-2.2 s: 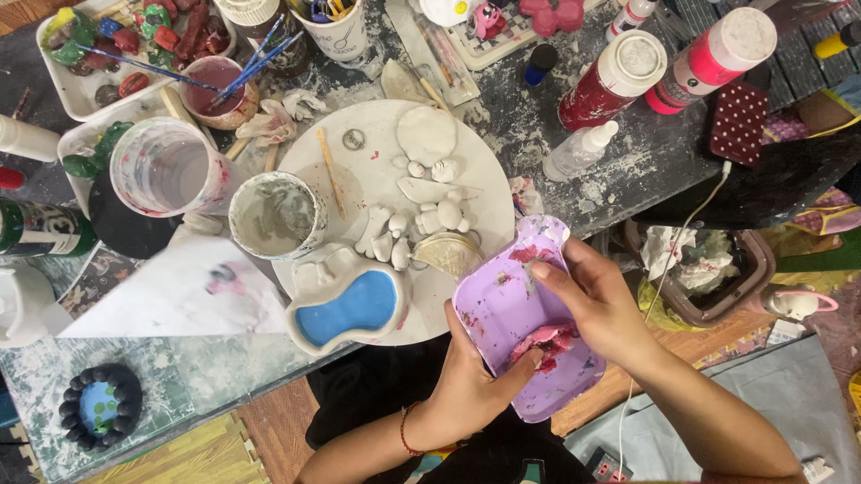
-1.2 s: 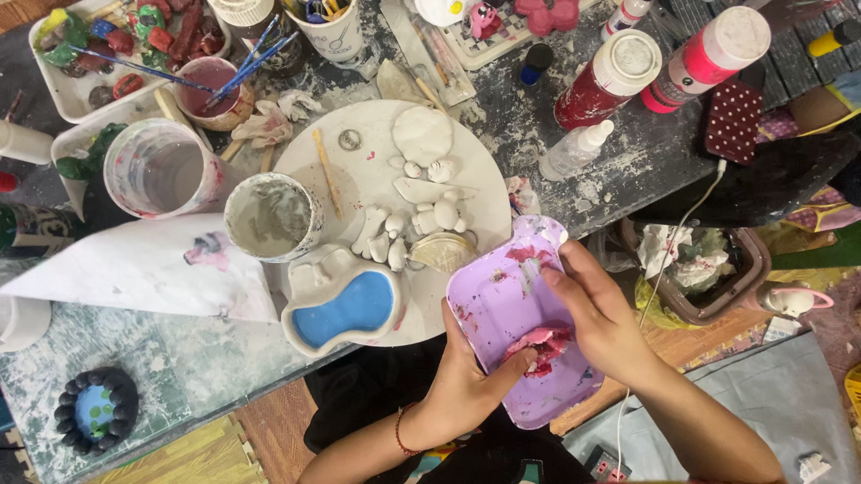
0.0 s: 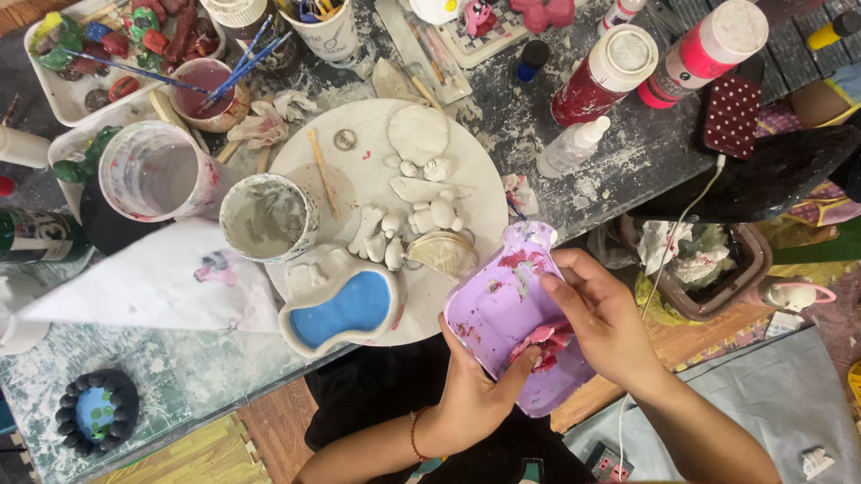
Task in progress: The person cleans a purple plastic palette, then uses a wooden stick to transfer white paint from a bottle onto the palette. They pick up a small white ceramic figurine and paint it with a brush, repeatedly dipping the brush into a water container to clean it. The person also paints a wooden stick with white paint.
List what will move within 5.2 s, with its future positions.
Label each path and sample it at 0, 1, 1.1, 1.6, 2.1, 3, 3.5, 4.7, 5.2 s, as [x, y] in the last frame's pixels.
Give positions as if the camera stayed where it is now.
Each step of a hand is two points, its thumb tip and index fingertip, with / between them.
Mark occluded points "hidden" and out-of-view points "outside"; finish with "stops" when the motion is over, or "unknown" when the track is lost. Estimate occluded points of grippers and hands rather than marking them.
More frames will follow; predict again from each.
left hand: [534, 353]/[485, 302] [533, 339]/[486, 300] [533, 340]/[486, 300] [532, 341]/[486, 308] [525, 335]/[481, 292] [530, 344]/[502, 304] [528, 341]/[492, 303] [533, 353]/[506, 295] [528, 347]/[495, 292]
right hand: [547, 281]/[538, 274] [540, 265]/[539, 268] [539, 263]/[544, 266] [535, 257]/[551, 272] [538, 267]/[545, 271] [533, 265]/[535, 258] [539, 263]/[537, 258] [535, 271]/[531, 256] [542, 263]/[531, 247]

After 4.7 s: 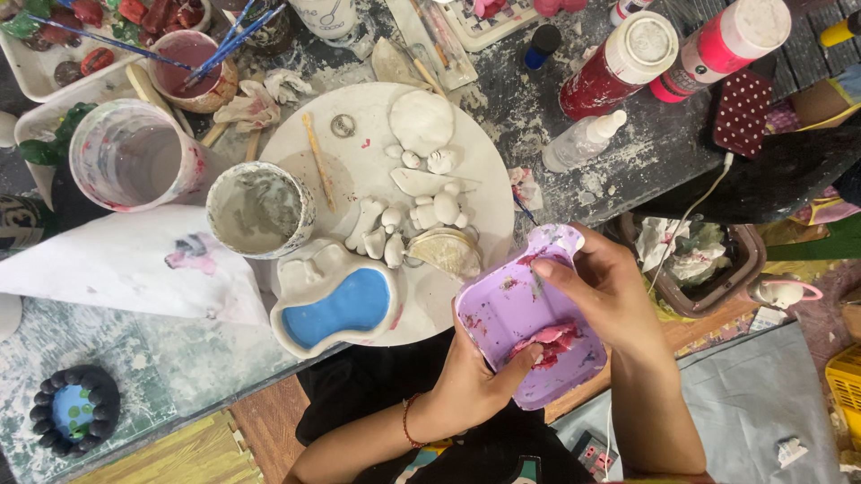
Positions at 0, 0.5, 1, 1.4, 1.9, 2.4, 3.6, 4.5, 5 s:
right hand: [539, 266]/[535, 251] [546, 258]/[535, 241] [538, 263]/[535, 253] [542, 263]/[535, 250] [541, 273]/[539, 252] [535, 266]/[534, 251] [533, 267]/[531, 261] [535, 275]/[539, 238] [527, 294]/[527, 272]

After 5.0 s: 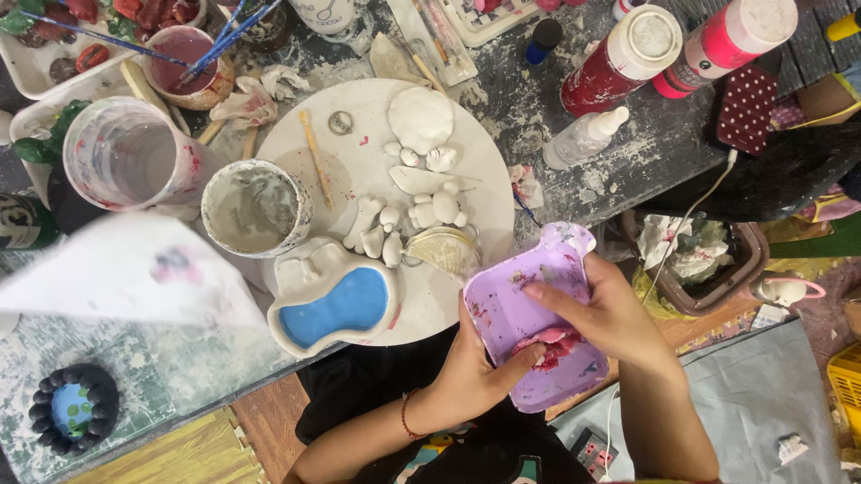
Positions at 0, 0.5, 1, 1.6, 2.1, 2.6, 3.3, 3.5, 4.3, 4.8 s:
purple plastic palette: [535, 321] [535, 320] [532, 317] [522, 304] [527, 316] [530, 317] [529, 316] [526, 317] [532, 321] [530, 322]
crumpled red-stained tissue: [550, 346] [548, 341] [546, 339] [546, 325] [545, 338] [543, 340] [542, 339] [542, 339] [545, 345] [545, 346]
left hand: [537, 351]/[504, 285] [537, 347]/[500, 285] [534, 342]/[499, 285] [541, 343]/[492, 280] [536, 343]/[488, 279] [541, 343]/[494, 288] [542, 340]/[493, 294] [539, 341]/[488, 288] [542, 347]/[496, 301] [540, 350]/[495, 301]
right hand: [533, 294]/[533, 271] [530, 287]/[533, 269] [529, 281]/[529, 253] [541, 333]/[617, 279] [553, 354]/[591, 283] [546, 304]/[543, 274] [535, 292]/[531, 265] [536, 290]/[531, 264] [542, 299]/[547, 288] [547, 303]/[555, 288]

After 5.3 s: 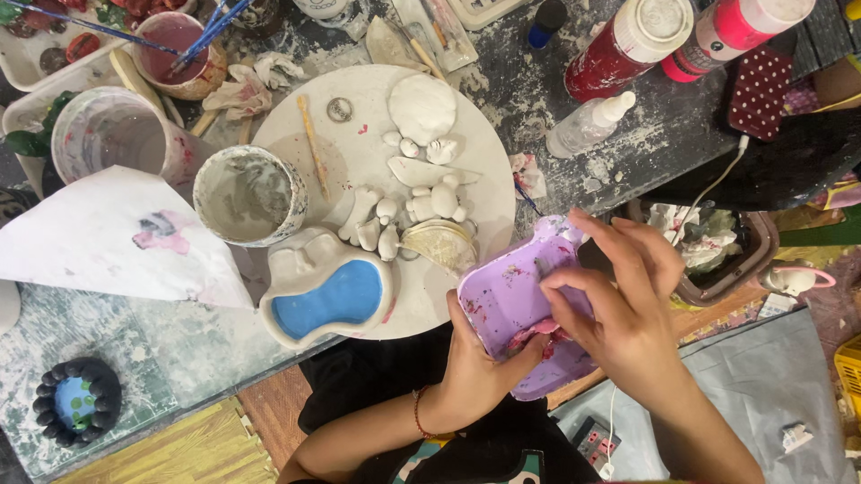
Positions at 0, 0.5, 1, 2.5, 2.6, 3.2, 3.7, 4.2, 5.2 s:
right hand: [548, 296]/[556, 280] [549, 302]/[554, 281] [554, 299]/[560, 284] [558, 296]/[562, 282] [556, 295]/[560, 281] [557, 295]/[562, 281] [561, 284]/[566, 274] [558, 343]/[557, 321] [553, 293]/[544, 253]

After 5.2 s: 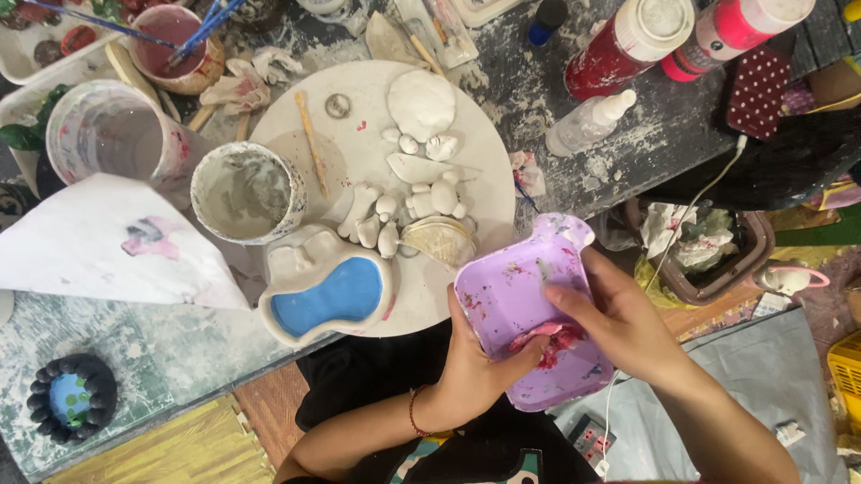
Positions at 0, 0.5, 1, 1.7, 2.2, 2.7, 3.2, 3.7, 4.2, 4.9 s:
purple plastic palette: [533, 316] [534, 319] [534, 318] [535, 323] [543, 319] [528, 293] [526, 291] [536, 293] [552, 328] [591, 334]
crumpled red-stained tissue: [546, 343] [548, 343] [550, 344] [544, 350] [553, 344] [546, 322] [546, 326] [536, 324] [500, 301] [566, 329]
left hand: [540, 343]/[498, 286] [543, 343]/[501, 288] [544, 343]/[502, 290] [536, 353]/[492, 280] [524, 334]/[490, 267] [526, 319]/[489, 268] [536, 324]/[493, 273] [507, 341]/[483, 268] [511, 358]/[514, 283] [563, 331]/[572, 287]
right hand: [553, 294]/[545, 254] [553, 294]/[541, 278] [550, 291]/[543, 274] [573, 356]/[572, 346] [560, 363]/[579, 336] [547, 343]/[559, 330] [550, 344]/[580, 323] [553, 346]/[560, 326] [525, 336]/[519, 305] [593, 352]/[598, 335]

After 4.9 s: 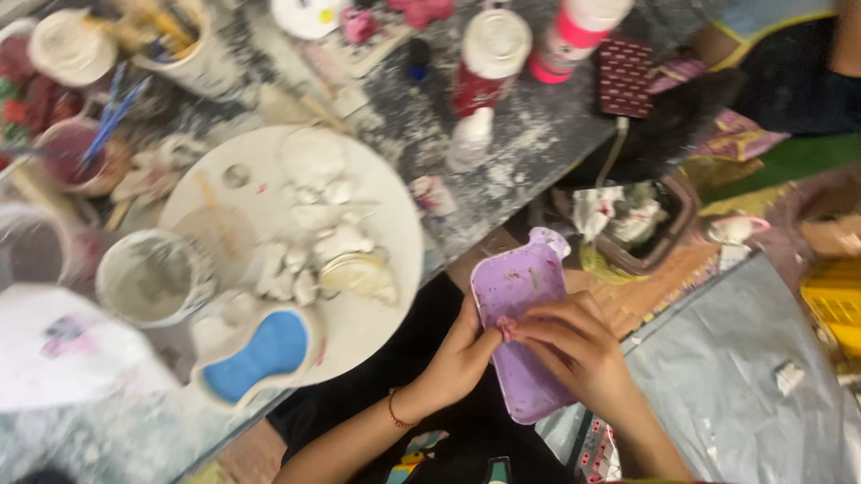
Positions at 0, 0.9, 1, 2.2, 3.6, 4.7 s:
purple plastic palette: [527, 327] [559, 283] [549, 288] [506, 269] [522, 285] [285, 173]
crumpled red-stained tissue: [507, 328] [625, 199] [625, 199] [625, 199] hidden hidden
left hand: [502, 330]/[503, 288] [522, 267]/[515, 229] [506, 273]/[501, 235] [440, 276]/[484, 259] [460, 287]/[464, 257] [6, 385]/outside
right hand: [523, 342]/[521, 325] [588, 299]/[603, 252] [576, 298]/[604, 245] [473, 309]/[464, 279] [543, 312]/[564, 280] [313, 133]/[295, 103]

